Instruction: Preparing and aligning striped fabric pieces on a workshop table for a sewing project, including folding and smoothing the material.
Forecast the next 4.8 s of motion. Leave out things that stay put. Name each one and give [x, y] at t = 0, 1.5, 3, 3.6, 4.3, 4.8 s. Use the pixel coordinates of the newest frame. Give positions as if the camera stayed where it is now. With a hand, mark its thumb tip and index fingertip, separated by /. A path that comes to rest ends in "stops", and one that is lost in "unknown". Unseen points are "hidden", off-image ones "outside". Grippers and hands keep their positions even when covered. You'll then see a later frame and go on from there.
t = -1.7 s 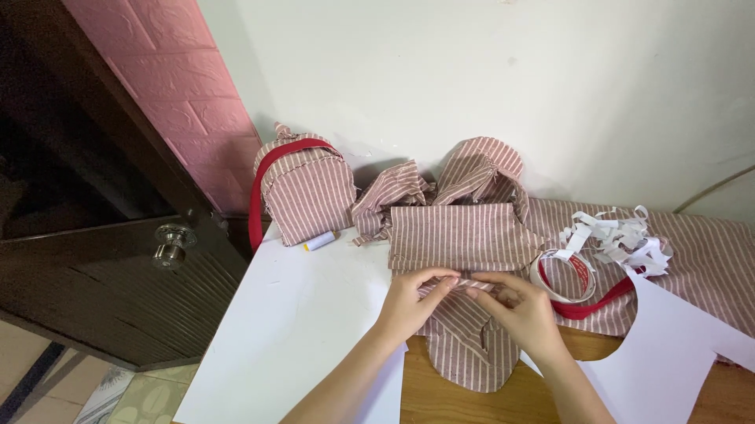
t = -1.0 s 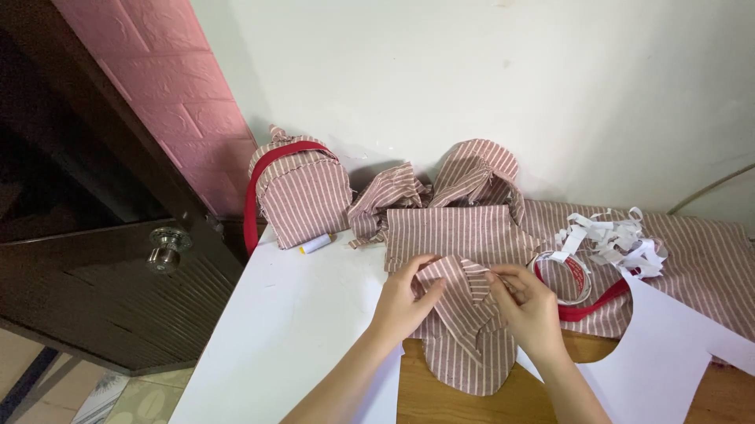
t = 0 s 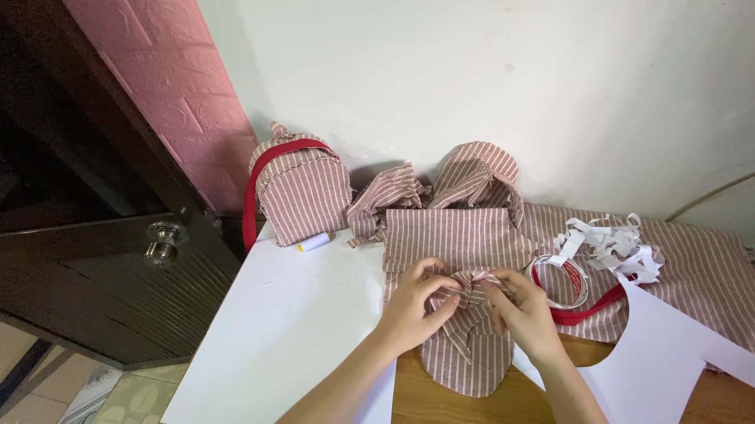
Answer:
left hand: [459, 302]/[457, 290] [448, 293]/[460, 268] stops
right hand: [485, 286]/[480, 283] [473, 297]/[473, 274] [473, 303]/[474, 275] [471, 306]/[470, 274] [466, 303]/[467, 279] [474, 299]/[473, 281]

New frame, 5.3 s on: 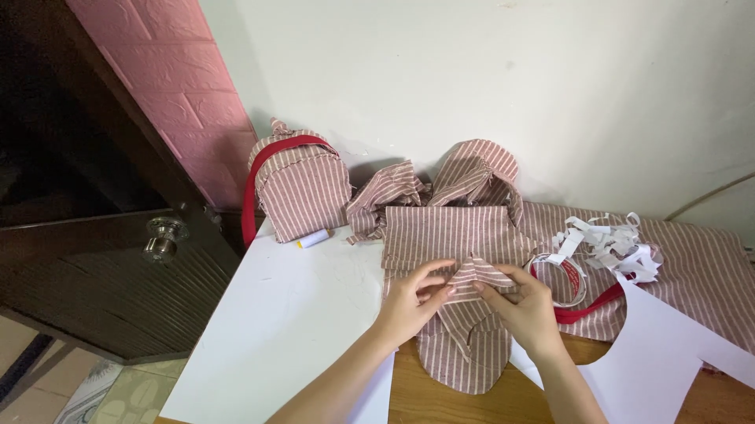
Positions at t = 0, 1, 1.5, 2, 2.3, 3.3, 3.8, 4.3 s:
left hand: [449, 295]/[451, 262] [451, 299]/[451, 269] [450, 292]/[453, 266] [434, 272]/[441, 268] [429, 267]/[436, 265] [435, 273]/[439, 278] [433, 267]/[421, 292] [450, 288]/[433, 302]
right hand: [480, 290]/[483, 271] [489, 281]/[491, 270] [492, 276]/[488, 268] [477, 303]/[487, 249] [508, 274]/[497, 275] [504, 271]/[496, 279] [508, 267]/[502, 283] [524, 262]/[519, 272]

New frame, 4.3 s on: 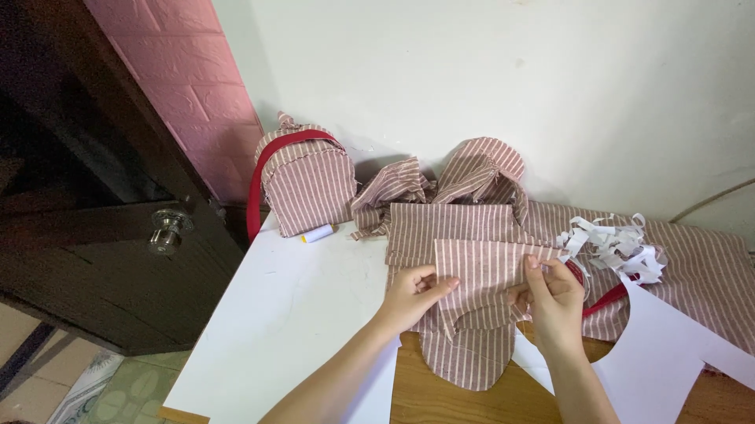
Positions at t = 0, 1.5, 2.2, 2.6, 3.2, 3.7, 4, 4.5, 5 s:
left hand: [456, 284]/[438, 299] [437, 268]/[442, 277] [437, 266]/[441, 278] [441, 266]/[439, 271] [437, 266]/[442, 269] [426, 257]/[430, 259] [438, 263]/[428, 252] [435, 270]/[421, 245] [440, 270]/[426, 249]
right hand: [531, 261]/[525, 270] [509, 267]/[512, 298] [515, 261]/[515, 290] [503, 266]/[503, 287] [510, 264]/[509, 294] [524, 260]/[513, 258] [507, 268]/[509, 250] [499, 276]/[507, 246] [482, 286]/[486, 250]

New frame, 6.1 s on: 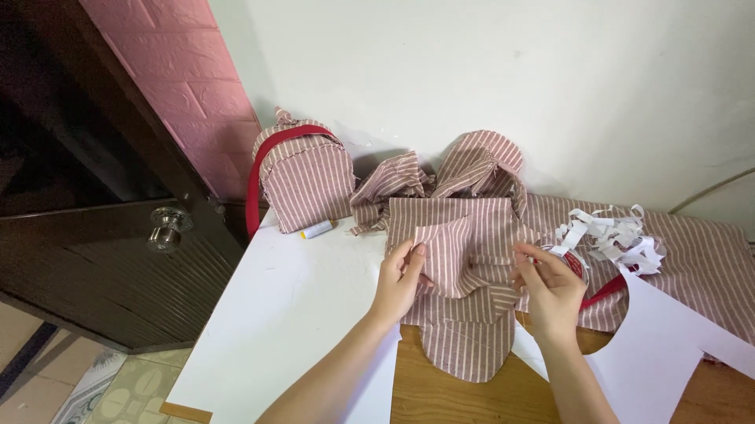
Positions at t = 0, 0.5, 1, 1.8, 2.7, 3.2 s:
large pink striped fabric piece: [452, 259] [450, 257] [447, 257] [466, 267] [462, 263] [502, 205]
left hand: [421, 250]/[426, 249] [401, 239]/[404, 224] [390, 230]/[387, 212] [515, 359]/[534, 344] [446, 206]/[442, 199] [455, 127]/[453, 113]
right hand: [521, 259]/[523, 245] [480, 290]/[482, 257] [492, 283]/[487, 268] [543, 264]/[535, 251] [536, 280]/[537, 260] [538, 288]/[541, 263]

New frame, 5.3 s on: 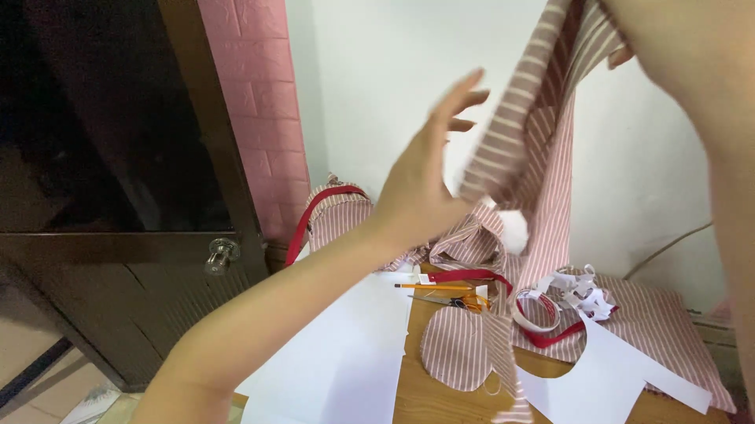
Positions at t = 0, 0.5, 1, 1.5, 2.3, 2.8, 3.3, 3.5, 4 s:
large pink striped fabric piece: hidden [521, 222] [504, 267] [437, 395] [441, 405] [437, 413] [431, 410] stops
left hand: [504, 178]/[476, 86] [410, 44]/[424, 49] [413, 118]/[427, 109] [401, 304]/[392, 298] outside outside outside outside outside

